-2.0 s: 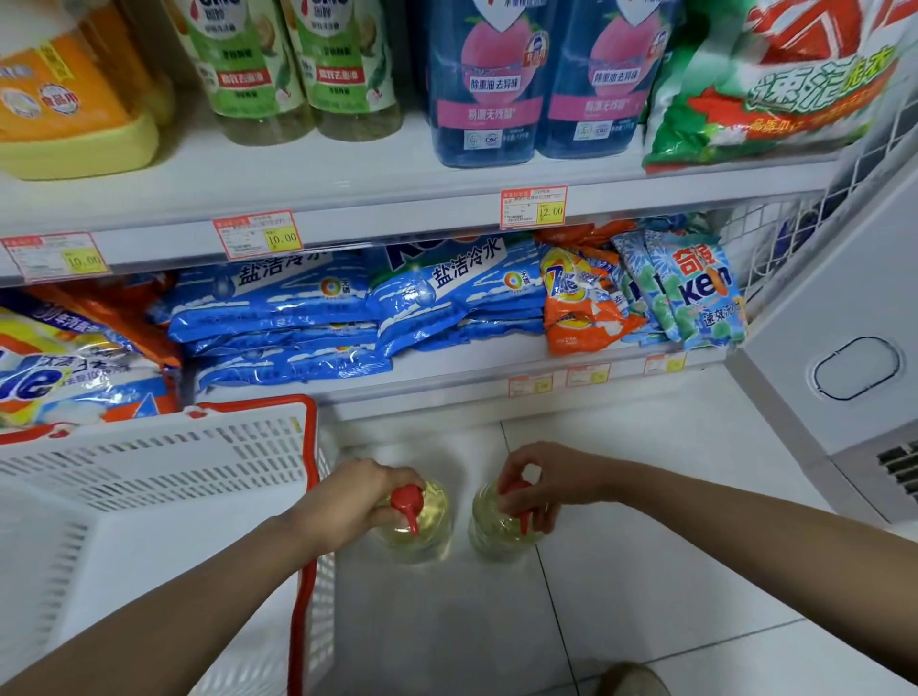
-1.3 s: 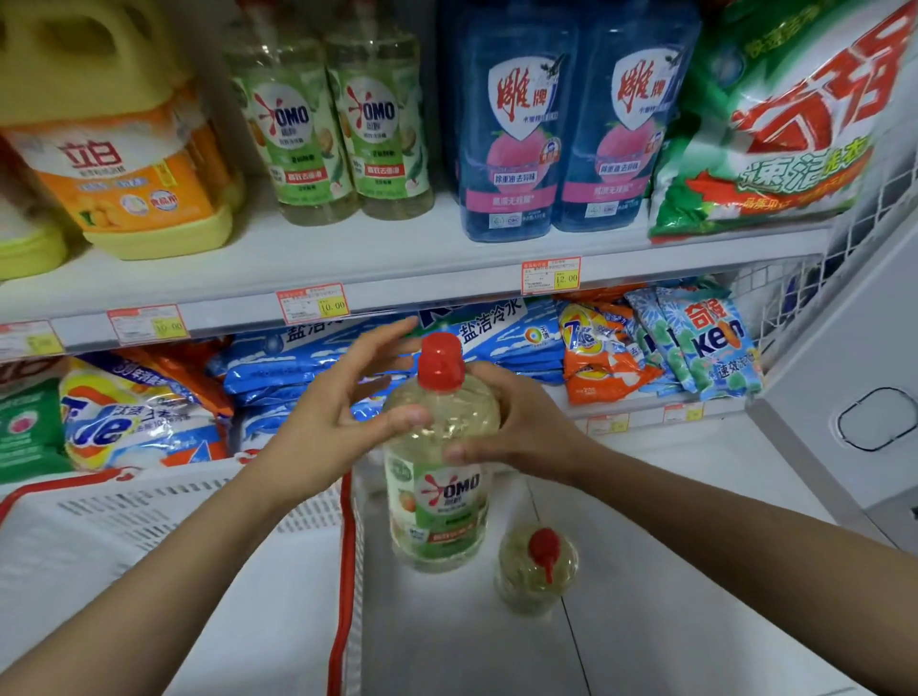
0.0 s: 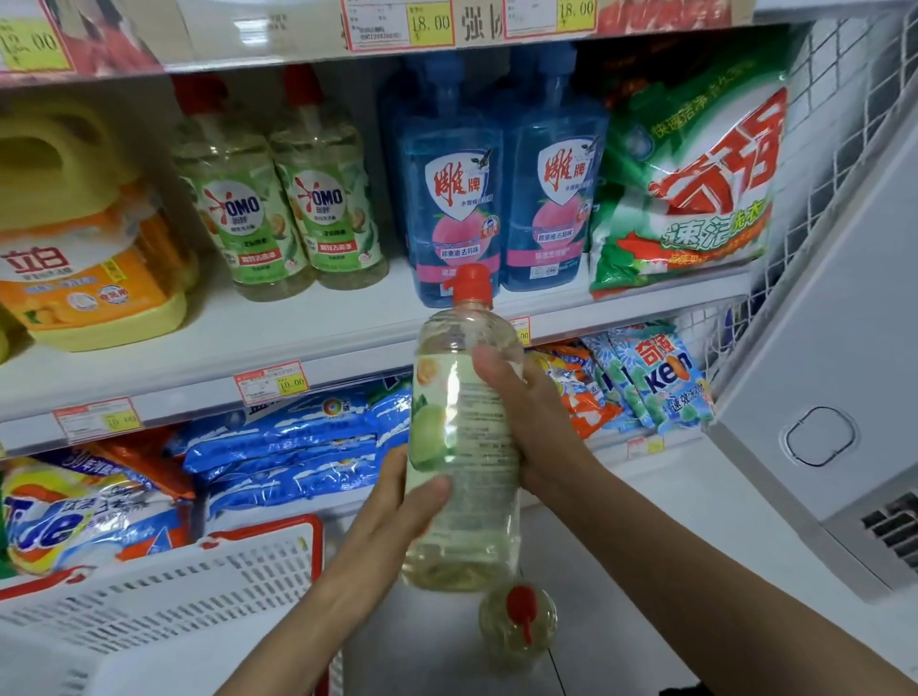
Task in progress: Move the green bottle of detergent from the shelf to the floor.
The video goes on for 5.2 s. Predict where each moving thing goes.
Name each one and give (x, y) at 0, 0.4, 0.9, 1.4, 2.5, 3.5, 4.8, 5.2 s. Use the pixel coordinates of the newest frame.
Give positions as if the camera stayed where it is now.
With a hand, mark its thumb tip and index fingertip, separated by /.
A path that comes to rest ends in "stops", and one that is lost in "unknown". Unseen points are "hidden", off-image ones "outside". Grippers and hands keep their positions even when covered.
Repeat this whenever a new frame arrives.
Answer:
green OMO detergent bottle with red pump: (463, 445) (446, 455) (440, 458) (424, 490) (420, 592) outside hidden hidden
green OMO detergent bottle with red pump: (518, 620) (518, 620) (518, 620) (518, 620) (518, 620) (528, 679) hidden hidden
green OMO detergent bottle with red pump: (330, 194) (330, 194) (330, 194) (330, 194) (330, 194) (330, 194) (333, 205) (325, 231)
left hand: (461, 494)/(451, 447) (428, 500)/(448, 493) (472, 522)/(434, 445) (361, 429)/(376, 396) (424, 534)/(388, 549) outside/(446, 671) (260, 235)/(201, 199) (265, 227)/(223, 213)
right hand: (460, 355)/(466, 357) (494, 340)/(447, 368) (406, 421)/(454, 365) (418, 487)/(435, 405) (447, 591)/(448, 536) (515, 695)/(525, 652) (279, 211)/(356, 205) (293, 201)/(324, 228)

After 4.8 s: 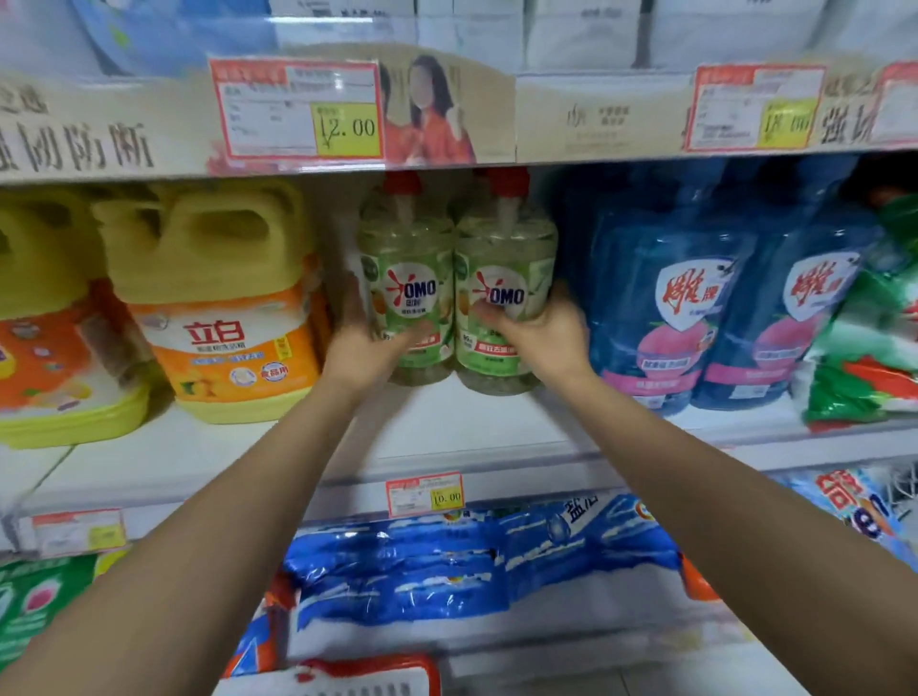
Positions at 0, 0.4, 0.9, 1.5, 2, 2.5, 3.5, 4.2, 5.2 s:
green OMO detergent bottle with red pump: (407, 287) (403, 298) (403, 361) (572, 646) outside outside outside stops
green OMO detergent bottle with red pump: (503, 291) (502, 321) (547, 371) (725, 638) outside outside (745, 667) (768, 692) outside
left hand: (434, 321)/(370, 275) (446, 315)/(392, 291) (446, 360)/(417, 353) outside/(553, 613) outside/(541, 685) outside outside/(704, 633) outside/(743, 657) outside/(742, 674)
right hand: (466, 300)/(526, 294) (496, 294)/(500, 318) (563, 337)/(527, 365) (728, 646)/(708, 610) outside/(674, 678) outside (805, 623)/(740, 627) (820, 607)/(754, 549) (873, 603)/(847, 610)

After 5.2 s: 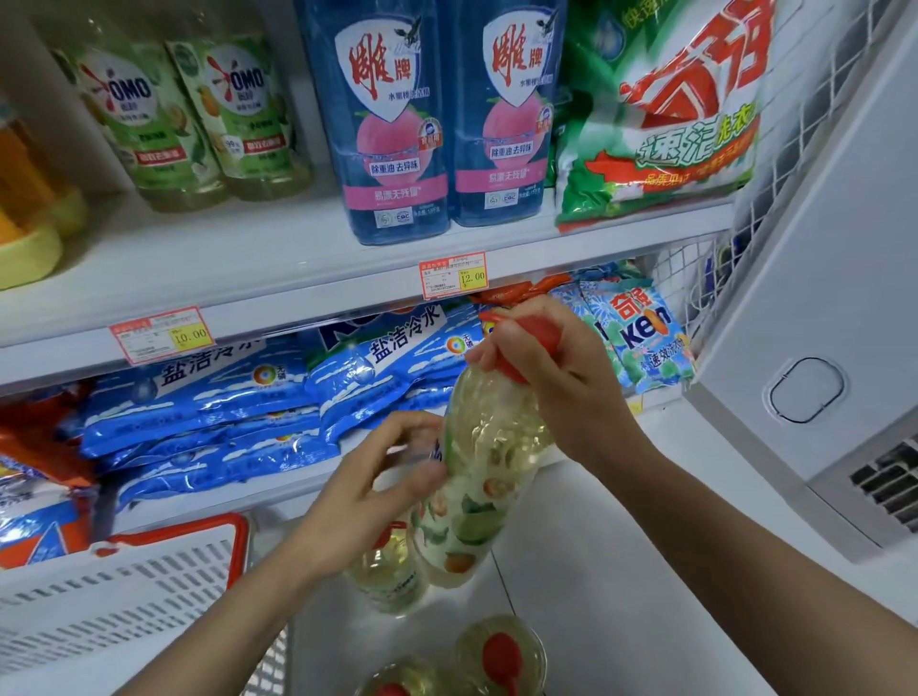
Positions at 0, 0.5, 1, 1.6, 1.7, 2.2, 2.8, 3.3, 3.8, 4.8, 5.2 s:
green OMO detergent bottle with red pump: (384, 570) (384, 570) (384, 570) (384, 570) (384, 570) (393, 521) (359, 537) (322, 502) (366, 459) (392, 480) (387, 459)
green OMO detergent bottle with red pump: (483, 452) (471, 457) (497, 470) (501, 516) (499, 521) (489, 543) stops
left hand: (453, 469)/(448, 423) (500, 483)/(443, 414) (516, 501)/(492, 438) (500, 546)/(477, 488) (495, 549)/(468, 496) (414, 540)/(386, 447) (382, 539)/(375, 491) (362, 517)/(355, 463) (426, 539)/(381, 429) (362, 470)/(416, 489) (392, 476)/(380, 458)
right hand: (497, 318)/(494, 336) (510, 330)/(467, 346) (505, 372)/(482, 404) (490, 438)/(502, 470) (477, 455)/(488, 481) (418, 464)/(418, 453) (368, 490)/(379, 479) (388, 390)/(392, 371) (410, 381)/(409, 390) (409, 376)/(414, 375) (362, 395)/(407, 358)

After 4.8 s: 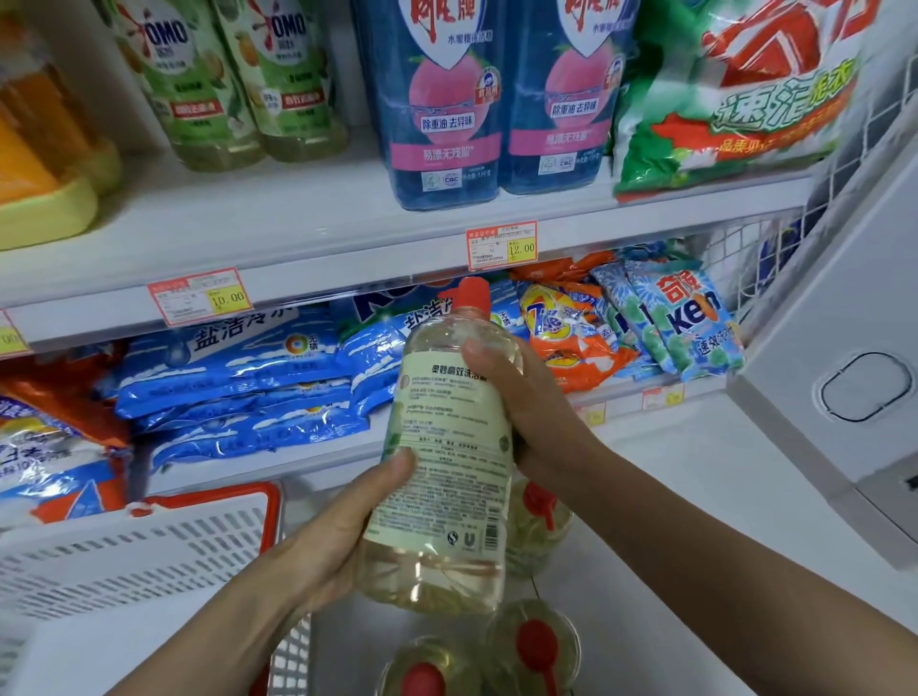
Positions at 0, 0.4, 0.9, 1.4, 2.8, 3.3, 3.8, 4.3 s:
green OMO detergent bottle with red pump: (448, 459) (442, 438) (406, 493) (398, 524) (385, 592) stops
green OMO detergent bottle with red pump: (284, 67) (284, 67) (284, 67) (284, 67) (284, 67) (275, 33) (265, 54) (137, 124)
left hand: (415, 447)/(460, 470) (442, 454)/(422, 435) (422, 399)/(393, 404) (415, 469)/(380, 468) (370, 425)/(344, 426) (199, 296)/(189, 238) (198, 293)/(188, 236) (139, 168)/(78, 115)
right hand: (458, 350)/(457, 350) (412, 368)/(450, 332) (394, 523)/(396, 401) (413, 544)/(385, 445) (407, 466)/(415, 455) (234, 58)/(317, 34) (189, 53)/(303, 58) (57, 77)/(134, 122)

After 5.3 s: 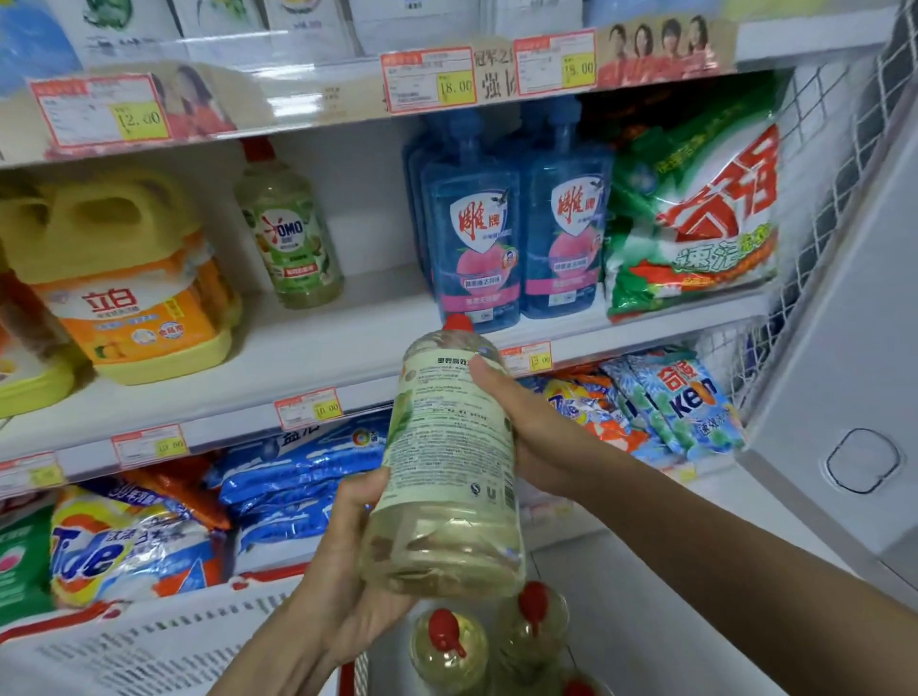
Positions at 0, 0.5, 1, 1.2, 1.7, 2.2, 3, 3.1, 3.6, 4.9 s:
green OMO detergent bottle with red pump: (287, 232) (287, 232) (287, 232) (287, 232) (287, 232) (287, 232) (288, 244) (285, 251) (283, 280) (422, 371)
green OMO detergent bottle with red pump: (448, 456) (452, 444) (478, 482) (462, 478) (334, 323) (346, 244) (356, 231) (356, 232) (351, 221) (351, 221)
left hand: (439, 498)/(488, 488) (477, 504)/(440, 442) (446, 496)/(460, 465) (445, 506)/(455, 488) (317, 321)/(335, 350) (285, 280)/(264, 273) (300, 239)/(280, 234) (298, 245)/(273, 232) (277, 250)/(267, 257) (350, 350)/(389, 365)
right hand: (457, 366)/(440, 381) (464, 387)/(482, 323) (480, 416)/(463, 350) (466, 368)/(446, 343) (330, 272)/(349, 291) (315, 223)/(360, 189) (355, 220)/(377, 195) (353, 219)/(378, 195) (305, 304)/(317, 254) (466, 418)/(499, 351)

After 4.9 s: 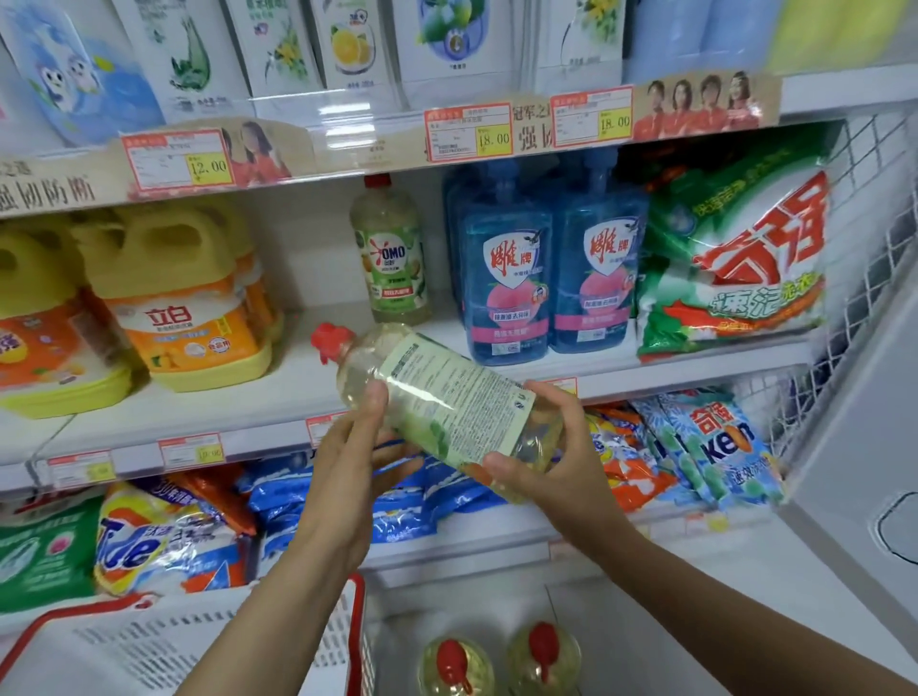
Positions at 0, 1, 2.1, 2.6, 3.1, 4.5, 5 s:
green OMO detergent bottle with red pump: (455, 669) (455, 669) hidden hidden hidden (456, 673) (447, 626)
green OMO detergent bottle with red pump: (445, 402) (413, 441) (329, 338) (316, 282) (324, 270) stops
left hand: (377, 384)/(413, 396) (425, 411)/(402, 405) (335, 334)/(330, 324) (326, 286)/(299, 263) (329, 287)/(309, 268) outside/(483, 622) (457, 616)/(447, 576)
right hand: (483, 455)/(521, 389) (461, 476)/(473, 418) (360, 252)/(390, 254) (385, 267)/(418, 258) (370, 275)/(418, 255) (525, 625)/(517, 608) (507, 596)/(501, 557)

